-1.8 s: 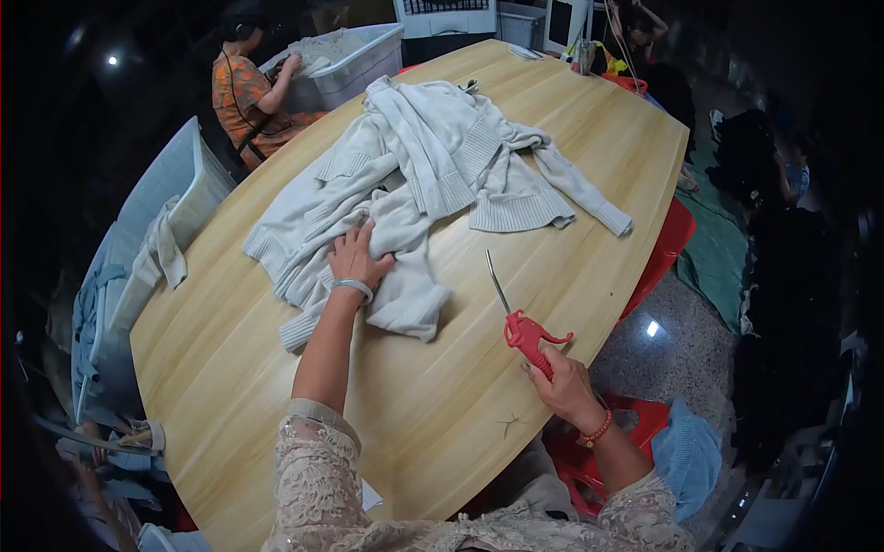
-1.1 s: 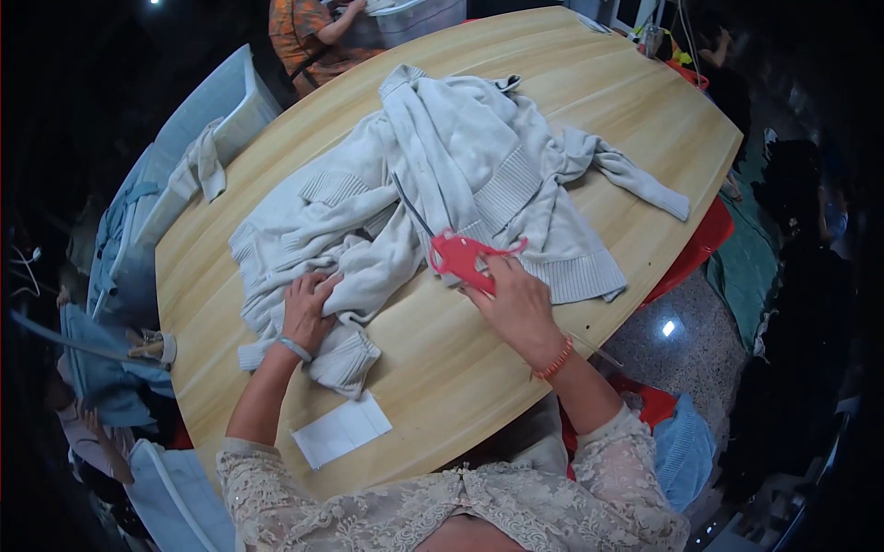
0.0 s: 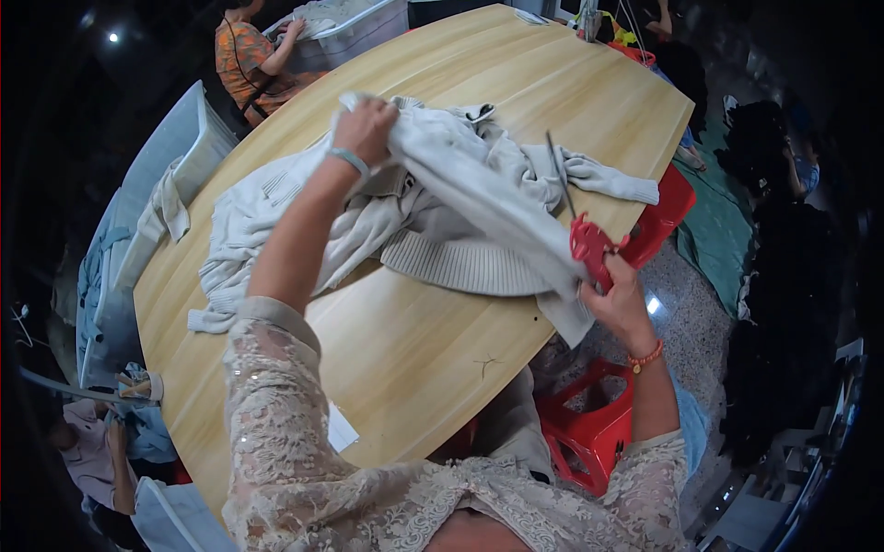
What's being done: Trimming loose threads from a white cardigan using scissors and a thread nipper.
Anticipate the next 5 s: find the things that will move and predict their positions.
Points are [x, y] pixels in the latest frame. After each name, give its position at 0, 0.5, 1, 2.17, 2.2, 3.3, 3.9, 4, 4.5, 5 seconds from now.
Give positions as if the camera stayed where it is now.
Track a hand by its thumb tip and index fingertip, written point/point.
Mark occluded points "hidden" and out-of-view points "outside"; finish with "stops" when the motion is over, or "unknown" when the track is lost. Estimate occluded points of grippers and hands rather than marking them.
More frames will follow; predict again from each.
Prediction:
red air blow gun: [590, 246] [467, 258] [495, 344] [582, 383] [579, 385] [435, 393] [564, 423] [582, 439] [516, 439] [359, 454]
white buttoned cardigan: [463, 193] [301, 276] [344, 382] [352, 360] [350, 361] [343, 348] [342, 347] [350, 342] [343, 366] [335, 374]
left hand: [388, 131]/[398, 114] [160, 362]/[157, 339] [260, 445]/[260, 438] [482, 402]/[490, 363] [482, 402]/[489, 363] [480, 399]/[485, 355] [495, 409]/[502, 367] [500, 409]/[507, 366] [376, 413]/[364, 378] [328, 412]/[316, 389]
right hand: [591, 281]/[598, 260] [498, 311]/[483, 257] [515, 377]/[510, 371] [596, 396]/[601, 380] [591, 397]/[593, 379] [458, 407]/[449, 383] [573, 444]/[576, 417] [585, 459]/[591, 433] [533, 449]/[518, 432] [380, 467]/[376, 449]

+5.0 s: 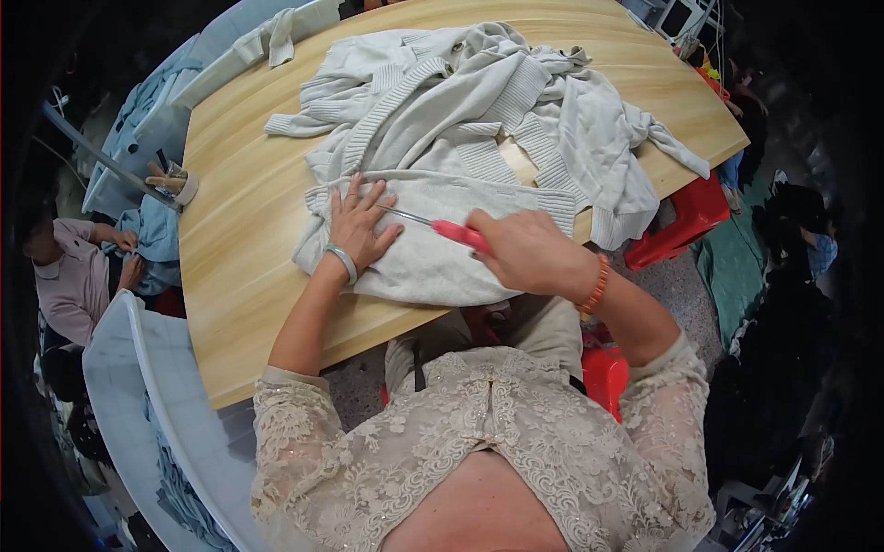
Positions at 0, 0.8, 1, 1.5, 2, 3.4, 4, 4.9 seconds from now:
red air blow gun: [459, 235] [403, 245] [404, 245] [506, 191] [586, 144] [638, 134] [506, 276] [497, 287]
white buttoned cardigan: [421, 186] [426, 174] [423, 166] [439, 167] [447, 118] [451, 179] [435, 216] [447, 206]
left hand: [395, 227]/[391, 200] [312, 190]/[305, 177] [311, 185]/[311, 174] [398, 107]/[390, 81] [354, 60]/[362, 56] [307, 228]/[318, 215] [348, 279]/[347, 266] [409, 264]/[405, 251]
right hand: [478, 253]/[481, 231] [425, 262]/[430, 242] [428, 262]/[426, 241] [510, 200]/[524, 198] [572, 152]/[575, 152] [628, 145]/[630, 135] [521, 282]/[513, 262] [510, 300]/[508, 278]

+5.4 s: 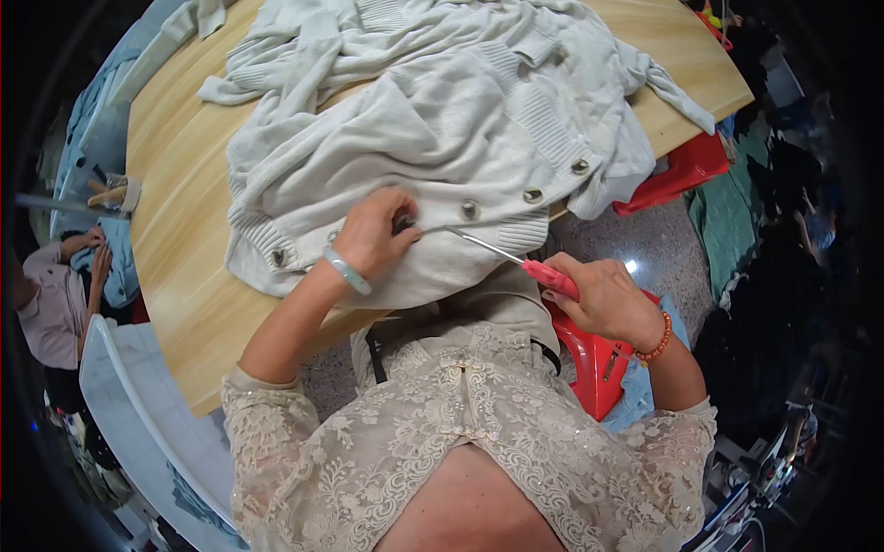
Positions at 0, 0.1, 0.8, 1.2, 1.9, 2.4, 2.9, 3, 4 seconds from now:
red air blow gun: [547, 277] [520, 278] [573, 273] [621, 263] [643, 252] [655, 216] [615, 149] [588, 135] outside
white buttoned cardigan: [401, 166] [402, 156] [409, 153] [395, 144] [391, 131] [410, 147] [411, 156] [412, 153] [401, 177]
white buttoned cardigan: [587, 83] [587, 83] [587, 83] [587, 83] [587, 83] [587, 83] [587, 83] [587, 83] [482, 22]
left hand: [414, 232]/[409, 210] [408, 237]/[405, 220] [478, 224]/[475, 207] [525, 203]/[529, 184] [566, 173]/[565, 155] [540, 201]/[563, 167] [546, 220]/[571, 189] [542, 219]/[568, 188] [108, 291]/[121, 269]
right hand: [553, 292]/[546, 267] [532, 295]/[528, 271] [583, 286]/[581, 266] [622, 281]/[627, 262] [644, 271]/[649, 253] [646, 220]/[653, 215] [604, 159]/[614, 169] [584, 151]/[595, 153] [489, 15]/[502, 15]

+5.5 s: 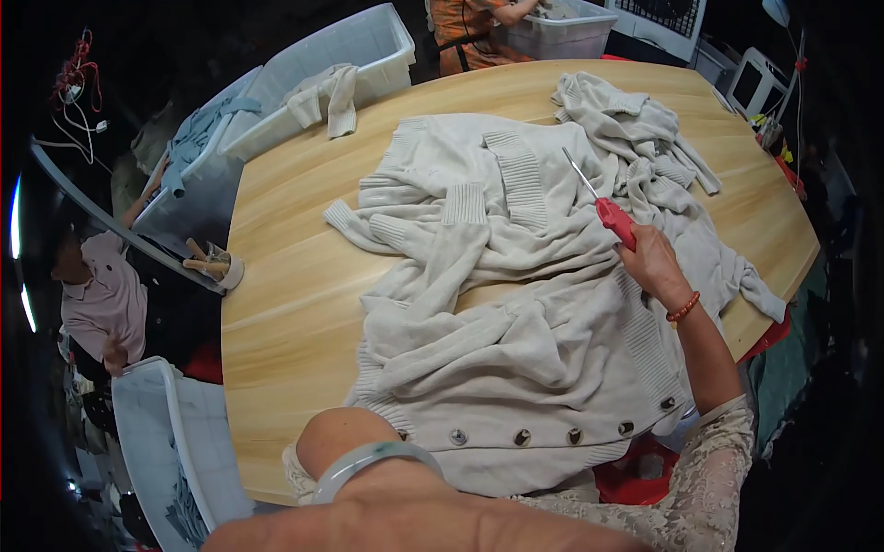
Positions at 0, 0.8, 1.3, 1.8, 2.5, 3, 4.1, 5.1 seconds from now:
red air blow gun: [615, 221] [612, 184] [733, 165] [701, 213] [725, 202] hidden [600, 402] [703, 440]
white buttoned cardigan: [615, 248] [648, 238] [686, 213] [643, 317] [634, 302] [728, 251] [544, 404] [524, 542]
left hand: [530, 486]/[528, 491] [489, 246]/[494, 230] [439, 105]/[448, 75] [476, 280]/[493, 266] [609, 222]/[601, 212] outside [460, 492]/[481, 486] outside/[290, 542]
right hand: [621, 251]/[629, 247] [616, 216]/[624, 206] [708, 194]/[712, 193] [684, 242]/[699, 241] [715, 222]/[722, 220] unknown

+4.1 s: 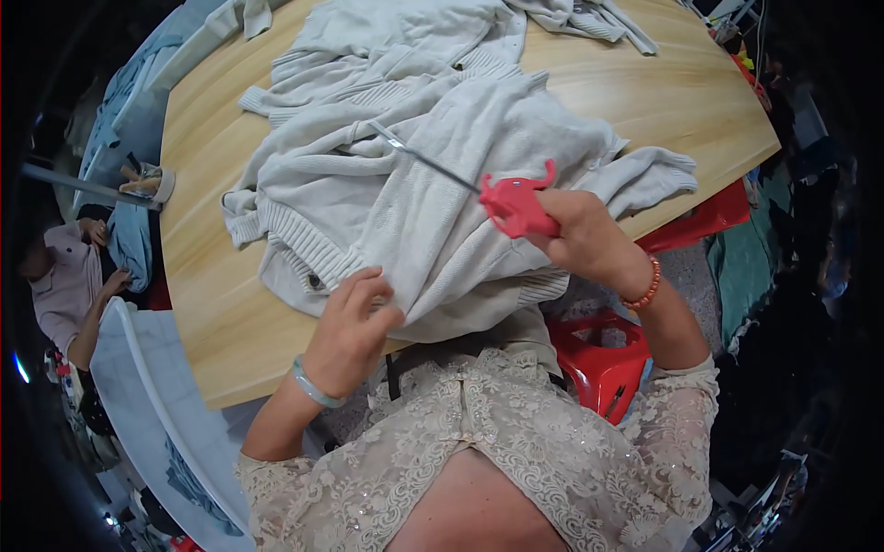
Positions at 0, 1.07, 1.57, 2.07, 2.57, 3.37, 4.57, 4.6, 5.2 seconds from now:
red air blow gun: [514, 204] [648, 241] [617, 272] [616, 135] [654, 223] [406, 276] [533, 75] [539, 69] [416, 106]
white buttoned cardigan: [442, 200] [359, 307] [440, 230] [442, 201] [421, 203] [400, 200] [375, 199] [375, 199] [329, 224]
left hand: [376, 331]/[394, 317] [213, 412]/[178, 391] [255, 347]/[246, 322] [292, 253]/[279, 222] [553, 233]/[554, 192] [552, 243]/[557, 201] [427, 242]/[424, 203] [384, 228]/[373, 185] [307, 292]/[303, 281]
right hand: [527, 229]/[535, 216] [636, 303]/[631, 259] [621, 325]/[624, 289] [640, 148]/[644, 141] [661, 233]/[661, 215] [458, 272]/[447, 251] [516, 109]/[538, 119] [528, 94]/[554, 111] [424, 131]/[444, 125]

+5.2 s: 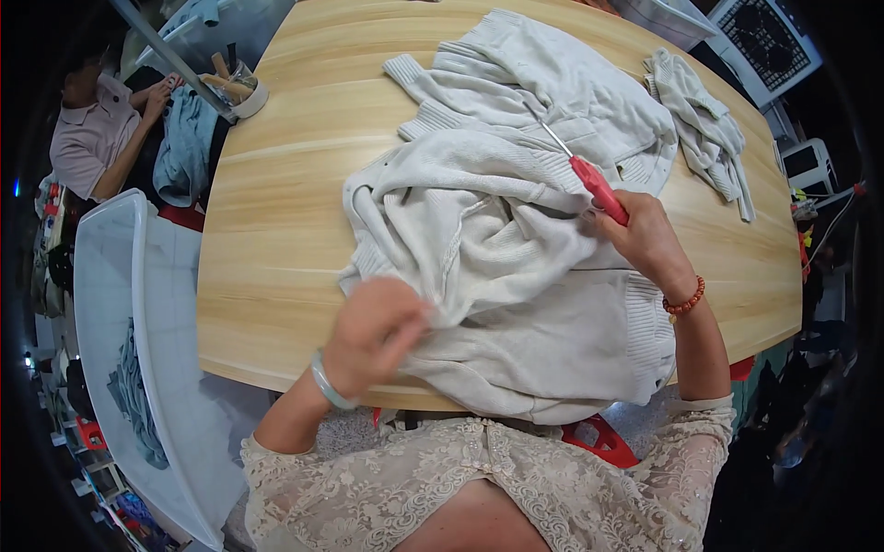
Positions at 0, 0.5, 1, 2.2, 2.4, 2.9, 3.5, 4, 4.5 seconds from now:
red air blow gun: [594, 186] [587, 151] [667, 163] [760, 193] [719, 327] [617, 412] [591, 414] [593, 412] [633, 413]
white buttoned cardigan: [497, 276] [510, 263] [576, 281] [593, 304] [569, 307] [555, 325] [566, 317] [592, 301] [598, 299]
left hand: [415, 319]/[422, 309] [376, 203]/[369, 197] [546, 390]/[583, 383] [407, 333]/[443, 319] [443, 344]/[469, 331] [434, 363]/[445, 354] [504, 361]/[524, 335] [502, 347]/[508, 331] [560, 345]/[575, 320]
right hand: [594, 216]/[607, 217] [587, 179]/[600, 183] [657, 190]/[655, 194] [740, 214]/[738, 220] [712, 341]/[722, 344] [623, 421]/[628, 402] [591, 426]/[600, 407] [598, 426]/[607, 409] [632, 427]/[641, 407]

